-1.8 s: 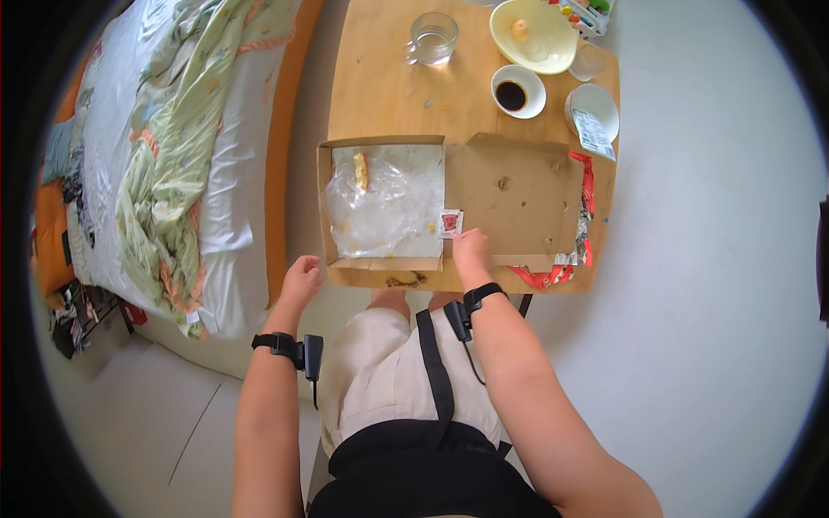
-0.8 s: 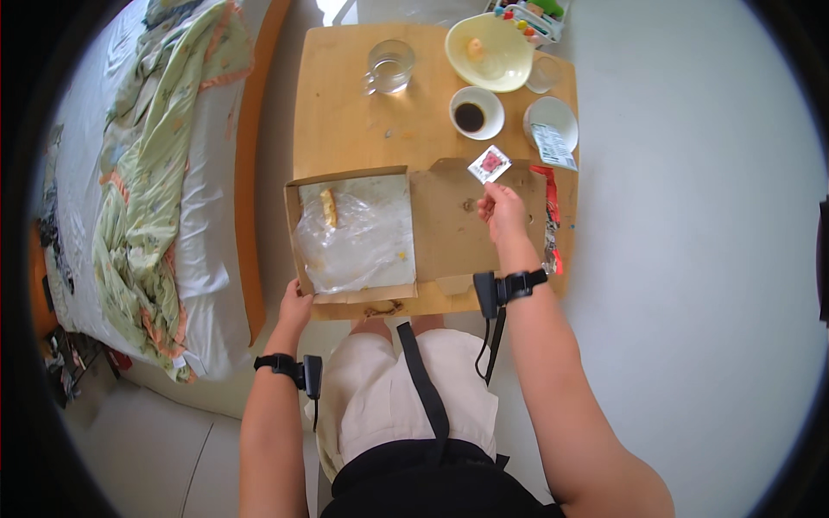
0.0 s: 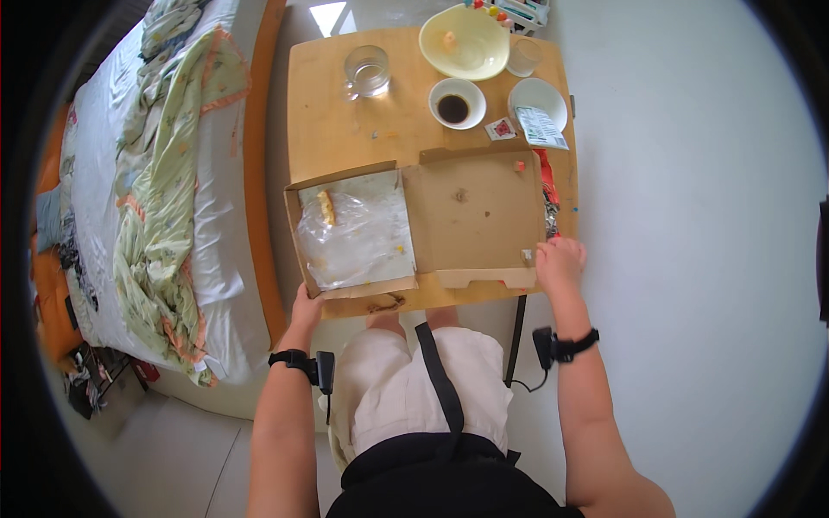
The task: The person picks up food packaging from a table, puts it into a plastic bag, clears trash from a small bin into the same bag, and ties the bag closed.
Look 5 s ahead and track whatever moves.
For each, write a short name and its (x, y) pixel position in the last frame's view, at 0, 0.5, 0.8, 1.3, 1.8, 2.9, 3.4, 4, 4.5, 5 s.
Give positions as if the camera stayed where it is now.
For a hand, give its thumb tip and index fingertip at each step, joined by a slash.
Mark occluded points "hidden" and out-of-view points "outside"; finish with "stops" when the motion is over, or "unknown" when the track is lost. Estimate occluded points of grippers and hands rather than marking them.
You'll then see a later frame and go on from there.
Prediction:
cardboard pizza box: (408, 227) (366, 234) (363, 237) (358, 233) (361, 236) (245, 311) (257, 303) (347, 266) (375, 243) (386, 236)
torn red foil pouch: (549, 201) (549, 201) (549, 201) (549, 201) (549, 201) (549, 201) (549, 201) (549, 201) (531, 212) (552, 224)
brown food scrap: (385, 303) (385, 303) (385, 303) (385, 303) (385, 303) (377, 307) (403, 277) (541, 212) hidden hidden
left hand: (321, 298)/(311, 282) (313, 275)/(330, 279) (306, 276)/(319, 274) (332, 275)/(309, 257) (328, 276)/(329, 270) (248, 359)/(257, 343) (246, 351)/(254, 337) (306, 313)/(308, 301) (336, 288)/(307, 279) (472, 280)/(460, 237)
right hand: (541, 253)/(539, 249) (376, 327)/(367, 302) (421, 275)/(426, 247) (404, 267)/(435, 232) (413, 262)/(433, 241) (392, 312)/(385, 287) (406, 274)/(406, 274) (538, 213)/(553, 206) (535, 191)/(545, 182) (547, 221)/(547, 217)

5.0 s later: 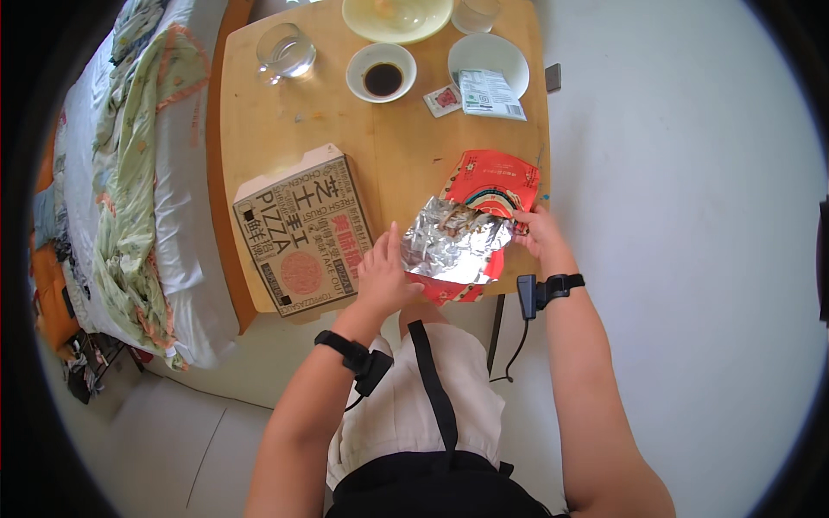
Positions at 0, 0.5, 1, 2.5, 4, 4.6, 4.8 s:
cardboard pizza box: (306, 233) (306, 233) (306, 233) (313, 227) (269, 364) (137, 266) (144, 238)
torn red foil pouch: (469, 227) (476, 226) (455, 257) (351, 232) (256, 412) (100, 284) (102, 245)
left hand: (411, 278)/(396, 229) (422, 255)/(400, 215) (420, 253)/(414, 251) (296, 264)/(288, 254) (305, 408)/(299, 350) (141, 335)/(162, 284) (128, 265)/(151, 240)
right hand: (514, 209)/(517, 203) (517, 215)/(525, 204) (496, 250)/(499, 233) (364, 249)/(377, 228) (313, 406)/(315, 389) (172, 317)/(173, 280) (162, 290)/(167, 257)

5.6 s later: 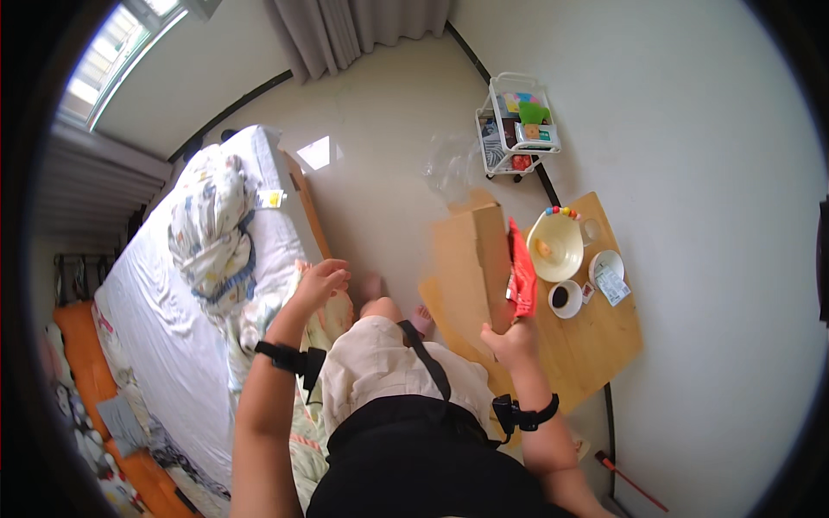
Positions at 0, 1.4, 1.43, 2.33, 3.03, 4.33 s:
cardboard pizza box: (473, 272) (482, 261) (481, 266) (513, 407) (449, 483) (533, 497)
torn red foil pouch: (521, 272) (523, 268) (524, 279) (516, 463) (437, 515) (535, 511)
clear plastic bag: (452, 166) (444, 160) (442, 158) (524, 161) (562, 463) (572, 411)
left hand: (344, 268)/(346, 263) (414, 184)/(415, 182) (412, 183)/(412, 180) (559, 213)/(579, 215) (639, 414)/(646, 417) (542, 412)/(532, 408)
right hand: (487, 323)/(508, 297) (448, 257)/(477, 276) (443, 264)/(471, 284) (463, 443)/(501, 448) (421, 488)/(428, 502) (509, 515)/(527, 514)

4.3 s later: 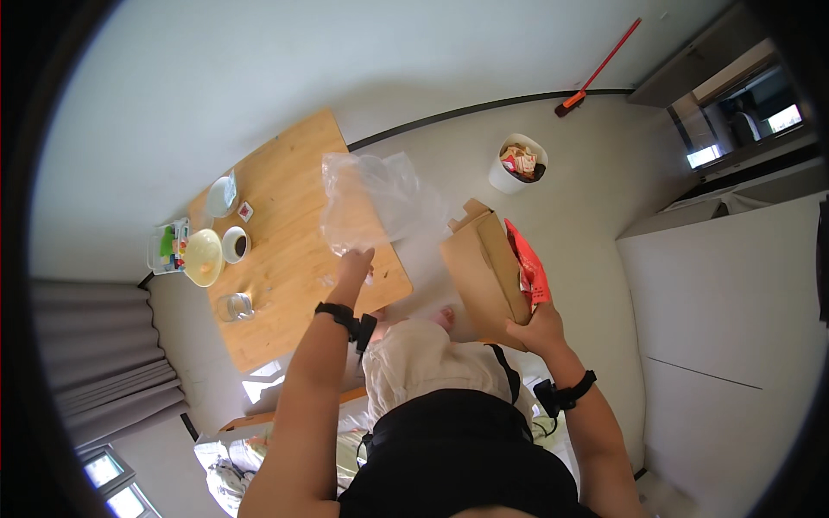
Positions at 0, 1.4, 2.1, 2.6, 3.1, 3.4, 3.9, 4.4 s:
cardboard pizza box: (486, 275) (500, 280) (500, 293) (506, 284) (498, 213) (524, 186) (484, 181) (460, 154)
torn red foil pouch: (527, 265) (519, 270) (508, 238) (517, 262) (499, 201) (493, 186) (485, 168) (455, 145)
clear plastic bag: (378, 201) (509, 195) (515, 242) (511, 269) (503, 213) (518, 188) (487, 180) (455, 155)
left hand: (369, 249)/(367, 261) (534, 239)/(524, 218) (516, 287)/(524, 278) (508, 213)/(515, 205) (470, 175)/(470, 167) (499, 191)/(496, 186) (456, 179)/(449, 179) (427, 146)/(418, 143)
right hand: (511, 320)/(531, 279) (518, 318)/(533, 285) (492, 268)/(512, 248) (534, 295)/(539, 287) (558, 258)/(556, 265) (575, 238)/(576, 236) (575, 198)/(573, 201) (560, 189)/(556, 190)

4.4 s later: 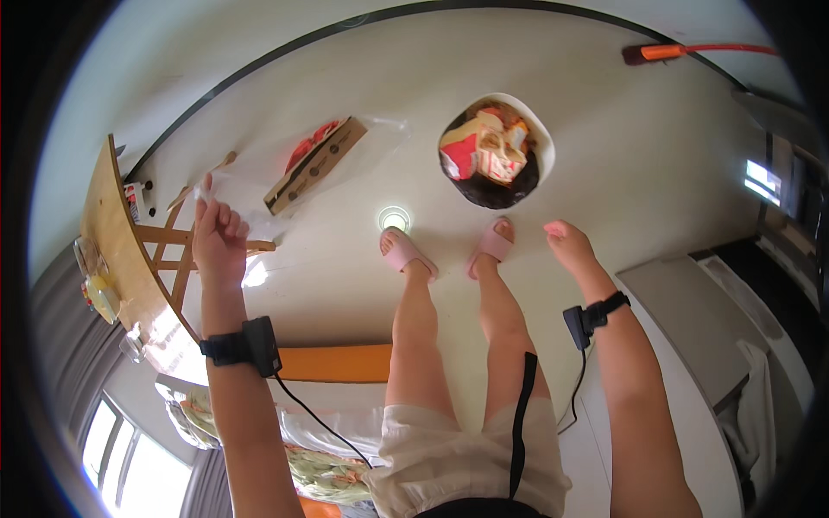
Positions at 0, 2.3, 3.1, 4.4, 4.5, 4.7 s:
cardboard pizza box: (316, 166) (319, 173) (337, 158) (338, 132) stops
torn red foil pouch: (310, 142) (308, 147) (331, 108) (360, 88) stops
clear plastic bag: (301, 175) (318, 165) (317, 180) (340, 126) stops
left hand: (212, 203)/(210, 178) (276, 191)/(254, 172) (301, 216)/(276, 198) (320, 185)/(319, 172) (316, 186)/(316, 172) (300, 193)/(306, 179)
right hand: (549, 234)/(544, 227) (226, 118)/(231, 97) (366, 154)/(386, 138) (366, 137)/(360, 138) stops

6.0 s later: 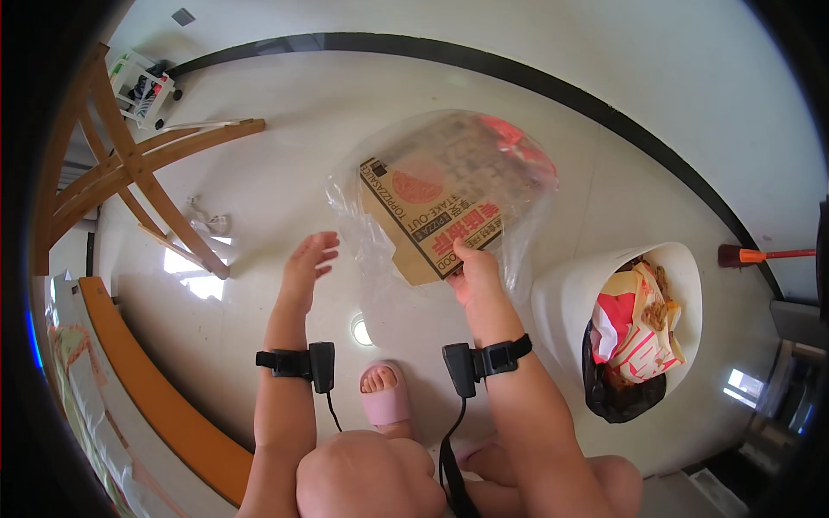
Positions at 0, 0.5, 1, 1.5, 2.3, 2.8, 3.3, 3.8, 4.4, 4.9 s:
cardboard pizza box: (443, 194) (451, 196) (428, 190) (426, 205) (485, 217) (488, 226) (476, 222) (474, 220) (378, 212) (417, 247)
torn red foil pouch: (518, 145) (527, 149) (479, 113) (482, 146) (522, 160) (523, 163) (513, 158) (506, 156) hidden hidden
clear plastic bag: (443, 188) (455, 199) (436, 186) (431, 194) (489, 200) (494, 211) (482, 205) (473, 206) (360, 175) (387, 184)
bunch of crumpled fast-food wrappers: (635, 322) (635, 322) (635, 322) (635, 322) (635, 322) (616, 309) (613, 309) (702, 348) (463, 266) (441, 156)
left hand: (329, 241)/(341, 241) (370, 301)/(379, 297) (352, 221)/(356, 177) (365, 196)/(366, 140) (434, 165)/(431, 125) (451, 195)/(445, 149) (427, 196)/(422, 146) (424, 200)/(421, 149) (345, 202)/(352, 152) (366, 235)/(386, 175)
right hand: (456, 237)/(453, 232) (460, 241)/(462, 237) (457, 211)/(489, 180) (650, 134)/(633, 111) (663, 348)/(688, 310) (585, 325)/(648, 269) (616, 327)/(629, 282) (722, 381)/(733, 330) (550, 244)/(498, 184) (475, 145)/(472, 105)

